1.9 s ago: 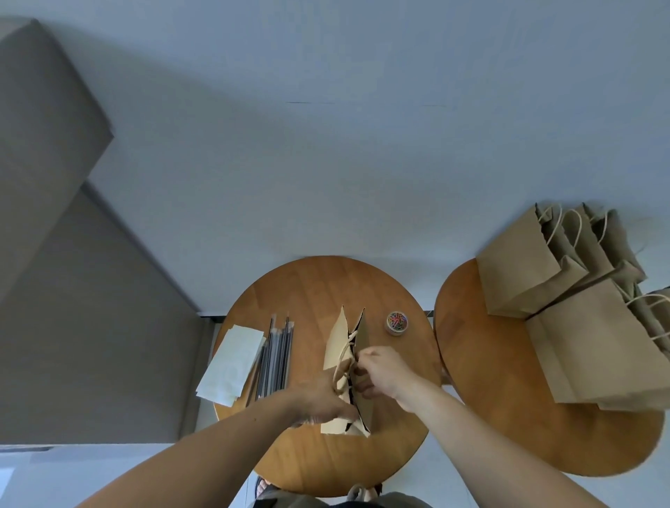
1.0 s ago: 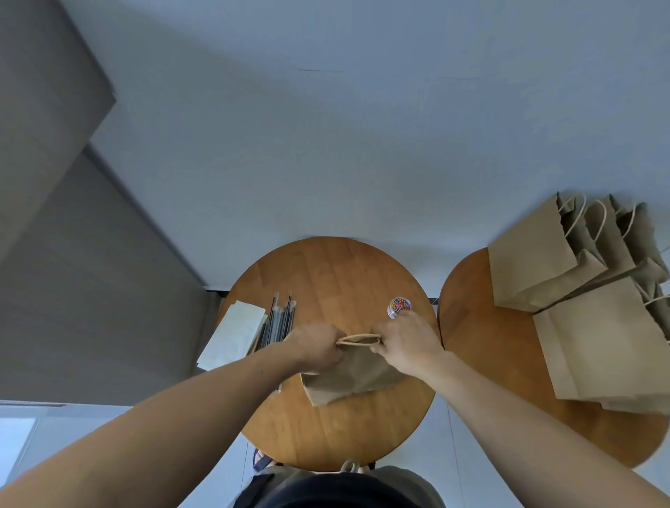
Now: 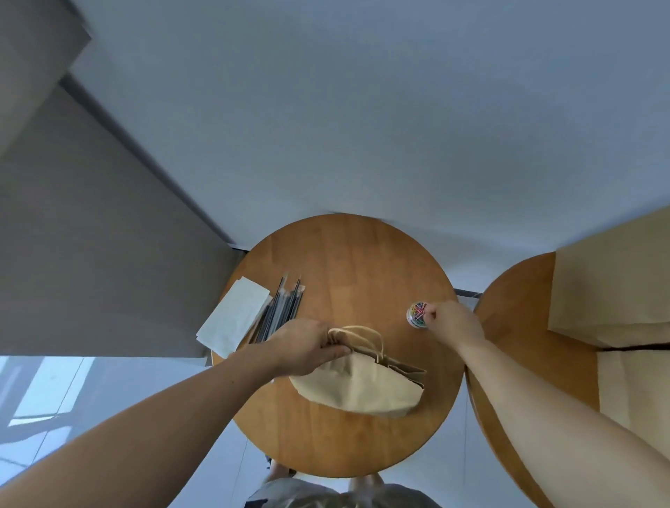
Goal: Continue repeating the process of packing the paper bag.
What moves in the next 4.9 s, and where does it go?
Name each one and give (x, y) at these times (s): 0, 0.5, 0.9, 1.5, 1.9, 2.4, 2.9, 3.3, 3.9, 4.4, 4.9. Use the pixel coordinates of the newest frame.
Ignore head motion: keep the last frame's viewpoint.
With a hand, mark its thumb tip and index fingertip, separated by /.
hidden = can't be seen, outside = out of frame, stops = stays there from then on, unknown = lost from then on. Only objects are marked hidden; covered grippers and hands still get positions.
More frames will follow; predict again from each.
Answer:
brown paper bag: (358, 379) (365, 380) (366, 381) (362, 381) (345, 391) (348, 400) (358, 409) (358, 409) (355, 406) (361, 403) (350, 406)
red paper clip: hidden hidden hidden (411, 304) hidden hidden hidden hidden hidden hidden (360, 377)
left hand: (348, 346)/(332, 353) (351, 343)/(339, 350) (346, 345)/(333, 358) (348, 340)/(336, 355) (348, 345)/(325, 360) (353, 363)/(346, 354) (356, 370)/(355, 363) (356, 364)/(346, 364) (352, 364)/(343, 367) (352, 362)/(346, 364) (340, 380)/(341, 360)
right hand: (435, 314)/(429, 322) (430, 314)/(426, 312) (425, 311)/(427, 315) (414, 307)/(419, 307) (367, 372)/(368, 373) (370, 363)/(368, 362) (368, 372)/(368, 373) (364, 367)/(356, 364) (360, 363)/(356, 359) (360, 368)/(360, 363) (375, 378)/(381, 373)

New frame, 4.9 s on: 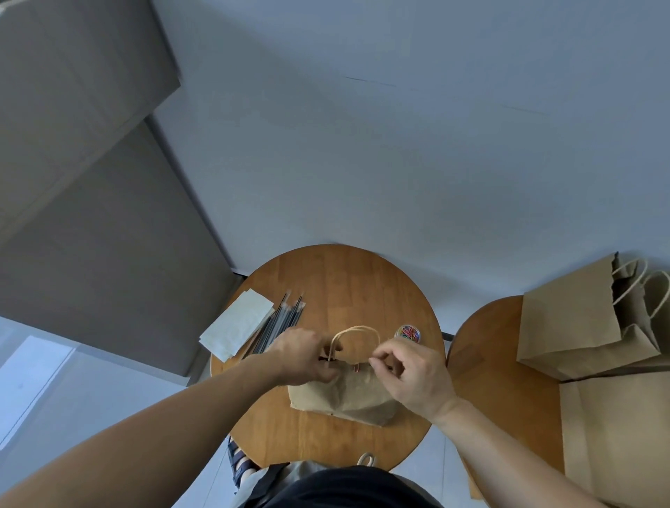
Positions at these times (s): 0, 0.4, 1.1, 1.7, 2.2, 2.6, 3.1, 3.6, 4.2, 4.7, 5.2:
brown paper bag: (345, 392) (343, 388) (335, 354) (194, 245) outside outside outside outside outside outside outside
red paper clip: (356, 368) (350, 368) (329, 328) (0, 192) hidden hidden outside outside outside outside hidden
left hand: (339, 367)/(340, 354) (306, 368)/(313, 359) (270, 346)/(269, 349) outside unknown
right hand: (371, 359)/(376, 357) (388, 387)/(395, 384) (379, 336)/(382, 337) (158, 199)/(170, 205) outside unknown

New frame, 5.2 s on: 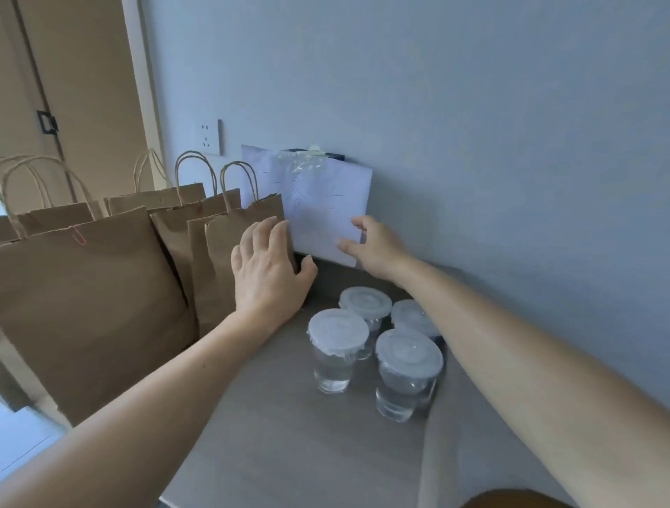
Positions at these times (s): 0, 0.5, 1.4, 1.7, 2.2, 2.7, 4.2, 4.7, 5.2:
left hand: (307, 256)/(285, 222) (588, 366)/(543, 313) outside outside outside outside outside outside outside
right hand: (337, 240)/(354, 218) (647, 354)/(645, 323) outside outside outside outside outside outside outside

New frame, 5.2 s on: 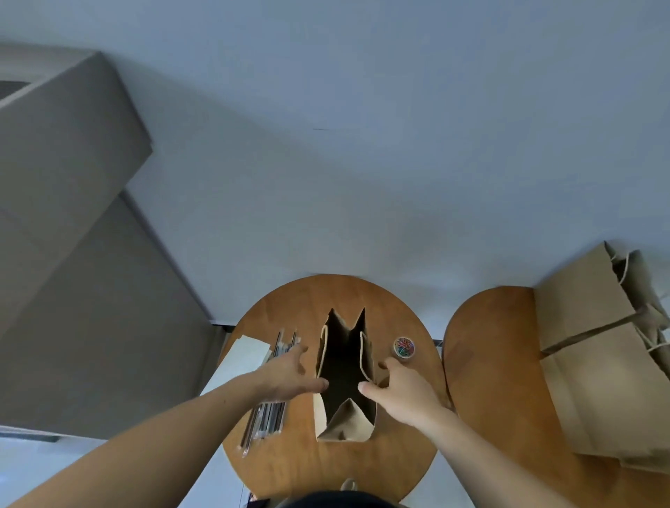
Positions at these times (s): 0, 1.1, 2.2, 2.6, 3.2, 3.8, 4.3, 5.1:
brown paper bag: (344, 377) (319, 380) (319, 380) (319, 380) (319, 380) (319, 380) (319, 380) (348, 377)
clear lidded plastic cup: hidden outside outside outside outside (285, 191) (349, 289) (361, 347)
left hand: (330, 382)/(311, 343) (163, 194)/(134, 144) outside outside outside (243, 208)/(233, 161) (319, 352)/(312, 315) (315, 370)/(313, 382)
right hand: (359, 381)/(378, 359) (206, 199)/(221, 164) outside outside outside (280, 199)/(301, 134) (334, 301)/(360, 247) (360, 380)/(349, 318)

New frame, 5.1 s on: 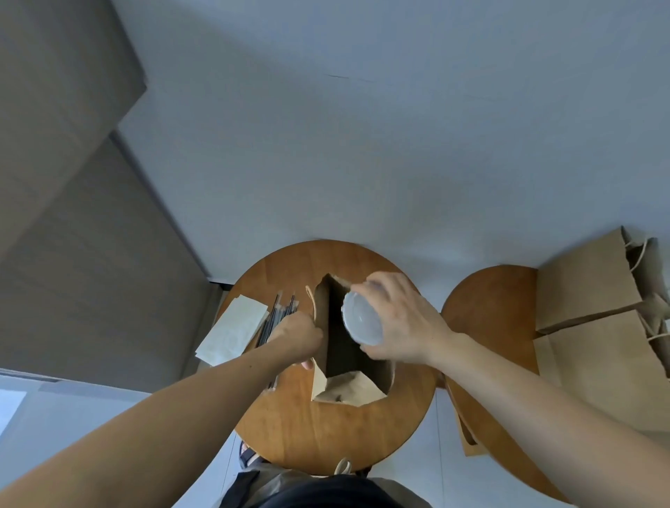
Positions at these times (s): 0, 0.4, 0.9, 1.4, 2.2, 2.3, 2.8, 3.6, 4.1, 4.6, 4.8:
clear lidded plastic cup: (363, 317) (345, 339) (329, 351) (331, 344) hidden hidden hidden hidden hidden hidden hidden
left hand: (313, 336)/(311, 347) (307, 339)/(309, 350) (299, 335)/(299, 348) (312, 330)/(308, 339) (226, 286)/(214, 301) (218, 293)/(204, 299) (201, 327)/(197, 323) (224, 319)/(222, 330) (226, 328)/(228, 332) stops
right hand: (360, 349)/(353, 287) (340, 361)/(339, 310) (329, 364)/(330, 324) (327, 352)/(337, 325) (261, 277)/(261, 285) (257, 291)/(255, 301) (241, 335)/(249, 349) (246, 328)/(247, 322) (274, 346)/(288, 350) (284, 354)/(286, 361) (282, 346)/(284, 355)

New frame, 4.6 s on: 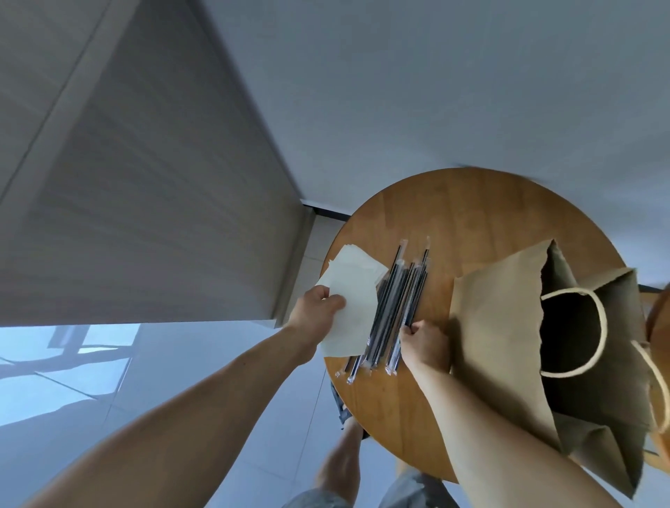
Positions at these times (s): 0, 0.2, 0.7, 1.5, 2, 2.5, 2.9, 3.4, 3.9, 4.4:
brown paper bag: (550, 358) (550, 358) (550, 358) (550, 358) (550, 358) (531, 381) (554, 386) (552, 372) (550, 373) (564, 372)
white paper napkin: (350, 309) (353, 308) (387, 283) (596, 303) outside (609, 262) (566, 320) (528, 368) (503, 363) (506, 358)
wrapped black straw: (411, 309) (414, 307) (405, 287) (606, 323) outside (617, 266) (573, 335) (532, 366) (505, 358) (514, 352)
left hand: (341, 296)/(341, 298) (342, 295)/(343, 294) (375, 278)/(384, 283) (632, 310)/(630, 270) (594, 307)/(578, 254) (503, 352)/(487, 371) (504, 352)/(502, 383) (475, 344)/(483, 379) (471, 348)/(478, 373) (476, 354)/(477, 376)
right hand: (407, 326)/(407, 333) (409, 320)/(409, 331) (388, 311)/(394, 317) (595, 347)/(607, 294) outside (614, 283)/(610, 261) (587, 359)/(593, 369) (541, 370)/(528, 371) (508, 348)/(504, 356) (526, 359)/(540, 327)

